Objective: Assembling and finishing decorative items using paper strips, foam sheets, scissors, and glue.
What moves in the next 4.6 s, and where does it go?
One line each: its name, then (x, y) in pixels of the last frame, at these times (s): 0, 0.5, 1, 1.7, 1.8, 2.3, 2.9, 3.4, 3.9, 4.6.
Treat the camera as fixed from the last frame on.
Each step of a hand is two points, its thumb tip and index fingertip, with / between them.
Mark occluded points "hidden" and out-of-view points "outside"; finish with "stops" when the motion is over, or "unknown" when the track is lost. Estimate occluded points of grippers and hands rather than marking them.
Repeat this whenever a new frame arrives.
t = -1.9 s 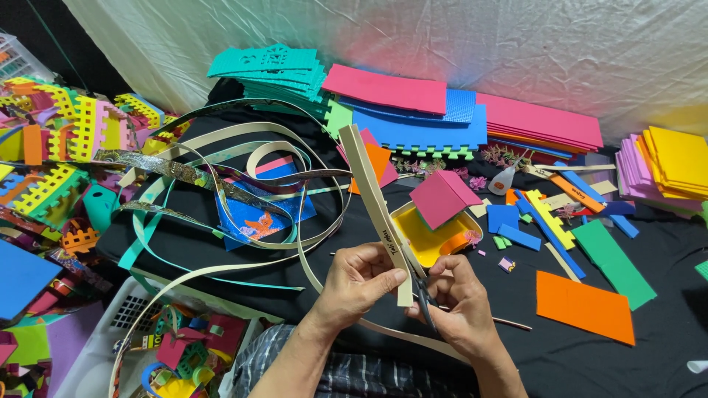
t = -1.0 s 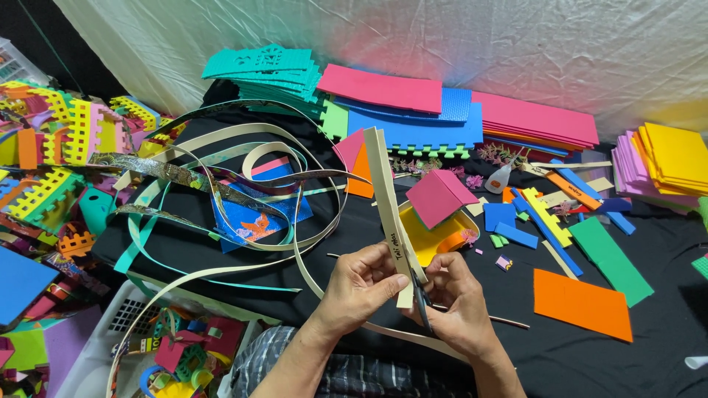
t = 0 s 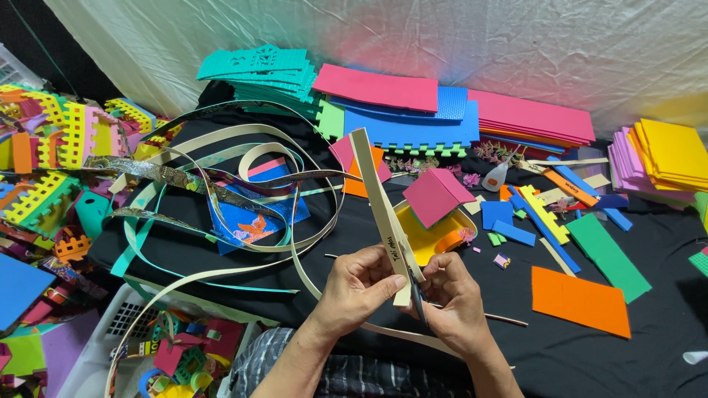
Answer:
scissors: (415, 289) (416, 288) (415, 287) (419, 296) (416, 305) stops
beige strip with handwriting: (383, 219) (386, 221) (386, 223) (355, 224) (363, 227) (394, 247) (391, 245) (380, 224) (397, 227) (383, 198)
short patterned strip with beige back: hidden hidden hidden (369, 210) (379, 211) (439, 231) (426, 226) (406, 206) (426, 212) (419, 262)
plain narrow beige strip: hidden hidden hidden (364, 163) (373, 164) (381, 232) (471, 221) (549, 212) stops
left hand: (401, 286)/(409, 255) (403, 290)/(413, 259) (400, 292)/(410, 261) (375, 278)/(383, 237) (380, 284)/(391, 243) (385, 311)/(414, 270) (385, 311)/(405, 283) (390, 280)/(401, 253) (398, 282)/(411, 260) (411, 290)/(401, 219)
right hand: (404, 308)/(426, 272) (403, 306)/(426, 271) (402, 308)/(422, 275) (427, 322)/(415, 316) (402, 298)/(403, 278) (452, 247)/(461, 245) (507, 190)/(513, 199) (575, 212)/(597, 205) (429, 233)/(432, 219) (411, 251)/(414, 244)

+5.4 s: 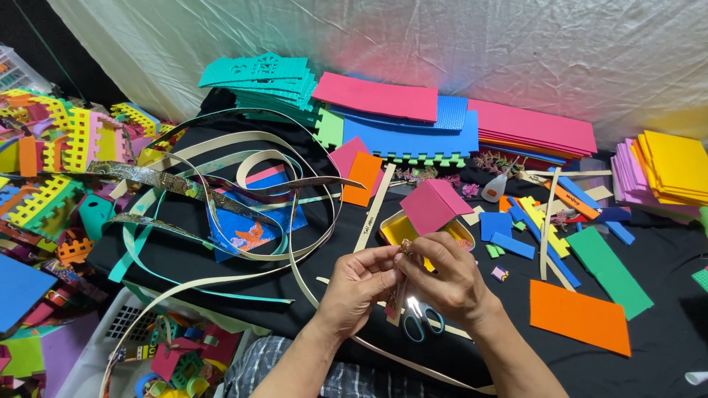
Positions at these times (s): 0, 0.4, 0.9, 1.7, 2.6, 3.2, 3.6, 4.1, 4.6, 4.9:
beige strip with handwriting: (373, 212) (373, 212) (373, 212) (373, 212) (373, 212) (373, 212) (334, 239) (342, 244) stops
short patterned strip with beige back: (400, 271) (400, 261) (420, 259) (418, 241) (193, 283) (280, 231) (310, 203) (310, 196) (382, 225) (411, 238)
long patterned ribbon with beige back: (294, 266) (294, 266) (294, 266) (294, 266) (314, 228) (325, 232) (309, 276) stops
left hand: (398, 275)/(404, 250) (398, 277)/(401, 244) (400, 274)/(414, 268) (393, 271)/(404, 268) (231, 266)/(232, 252) (292, 249)/(298, 235) (319, 235)/(333, 228) (317, 224)/(330, 215) (373, 249)/(384, 251) (398, 270)/(413, 278)
right hand: (398, 265)/(397, 256) (413, 249)/(401, 232) (441, 231)/(437, 215) (436, 233)/(437, 212) (337, 187)/(333, 179) (354, 261)/(356, 257) (342, 290)/(331, 279) (391, 263)/(379, 264) (393, 266)/(391, 237) (397, 272)/(396, 226)

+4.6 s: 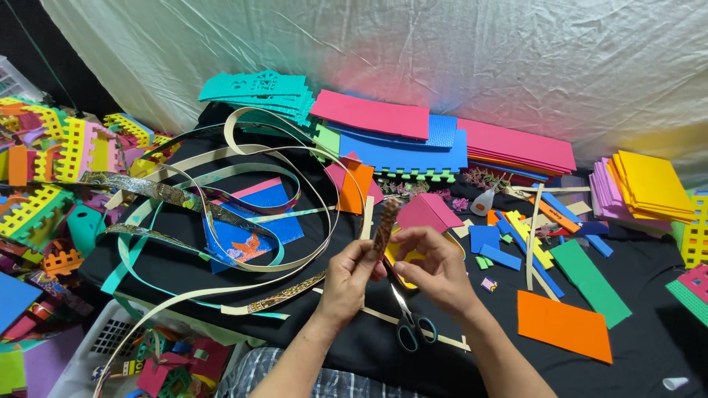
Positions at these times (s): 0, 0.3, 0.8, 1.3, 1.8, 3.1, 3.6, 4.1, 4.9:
short patterned strip with beige back: (385, 230) (413, 242) (412, 239) (416, 244) (421, 244) (399, 272) (419, 248) (423, 249) (408, 243)
left hand: (377, 253)/(387, 255) (400, 272)/(414, 280) (404, 276)/(408, 283) (399, 277)/(406, 282) (400, 277)/(412, 280) (387, 269)/(392, 257) (404, 278)/(415, 264) (414, 291)/(418, 282) (402, 282)/(410, 286)
right hand: (397, 268)/(394, 241) (401, 274)/(399, 230) (399, 269)/(400, 229) (423, 247)/(419, 217) (434, 240)/(425, 214) (412, 290)/(409, 279) (422, 244)/(420, 233) (433, 234)/(426, 227) (434, 236)/(430, 204)

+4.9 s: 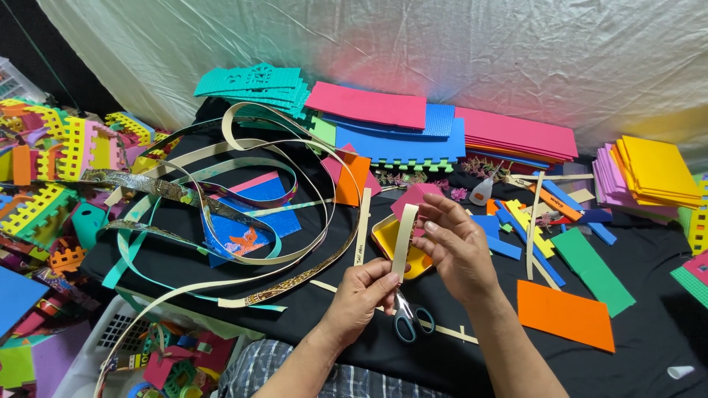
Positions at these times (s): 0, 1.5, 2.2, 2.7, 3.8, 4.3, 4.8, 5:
short patterned strip with beige back: (404, 238) (402, 221) (399, 252) (408, 255) (432, 175) (427, 196) (418, 195) (418, 190)
small white glue bottle: (481, 191) (481, 191) (481, 191) (481, 191) (481, 191) (480, 192) (502, 172) (511, 169)
left hand: (398, 276)/(406, 281) (355, 250)/(364, 237) (381, 265)/(389, 250) (390, 275)/(404, 263) (429, 177)/(433, 173) (428, 190)/(433, 188) (419, 182)/(422, 183) (418, 180)/(422, 180)
right hand: (429, 230)/(426, 197) (414, 244)/(408, 220) (431, 247)/(428, 227) (428, 242)/(423, 217) (541, 178)/(557, 161) (472, 204)/(484, 192) (493, 180)/(495, 150) (503, 185)/(512, 146)

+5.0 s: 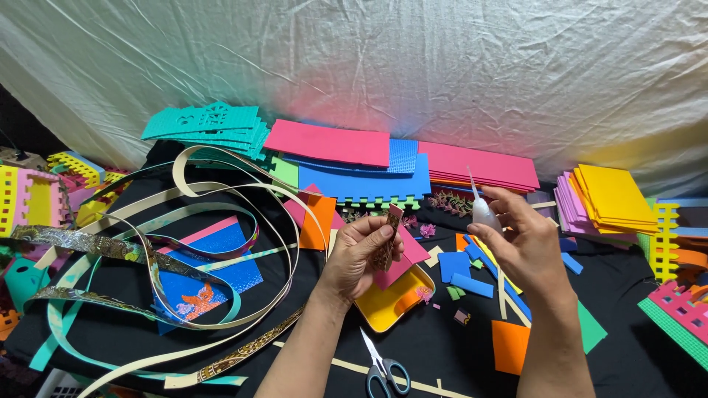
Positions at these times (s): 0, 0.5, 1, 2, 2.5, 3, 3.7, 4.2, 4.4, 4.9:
short patterned strip with beige back: (389, 234) (383, 214) (400, 222) (397, 220) (390, 217) (380, 212) (420, 240) (557, 258) (545, 280) (540, 280)
small white glue bottle: (483, 216) (539, 225) (467, 219) (440, 228) (510, 197) (449, 222) stops
left hand: (389, 225)/(393, 223) (382, 228)/(381, 214) (397, 227)/(399, 223) (390, 227)/(392, 220) (384, 221)/(386, 217) (379, 218)/(380, 211) (419, 254)/(412, 235) (337, 214)/(324, 193) (345, 217)/(332, 199) (333, 214)/(318, 194)
right hand: (476, 228)/(482, 188) (532, 243)/(555, 211) (467, 227)/(474, 187) (441, 239)/(446, 204) (511, 205)/(522, 168) (443, 232)/(446, 215) (422, 247)/(418, 235) (594, 243)/(583, 235) (568, 256)/(564, 259) (581, 250)/(574, 242)

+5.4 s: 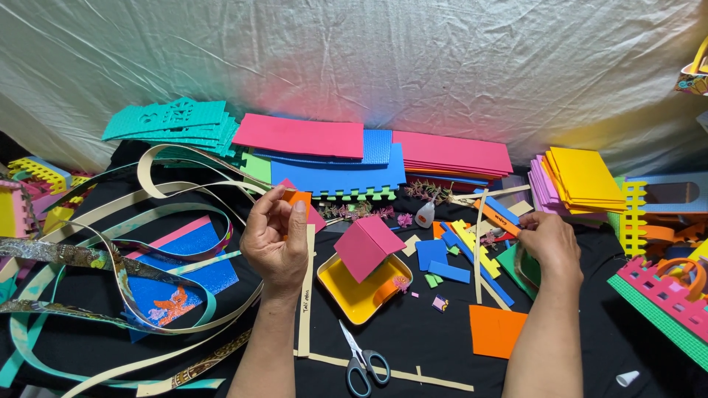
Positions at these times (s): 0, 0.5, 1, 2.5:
short patterned strip with beige back: (521, 265) (527, 271) (530, 268) (542, 268)
orange foam strip with writing: (497, 218) (497, 218) (506, 214) (517, 203)
right hand: (525, 240)/(524, 227) (513, 239)/(517, 224) (524, 233)/(528, 223) (536, 226)/(535, 219)

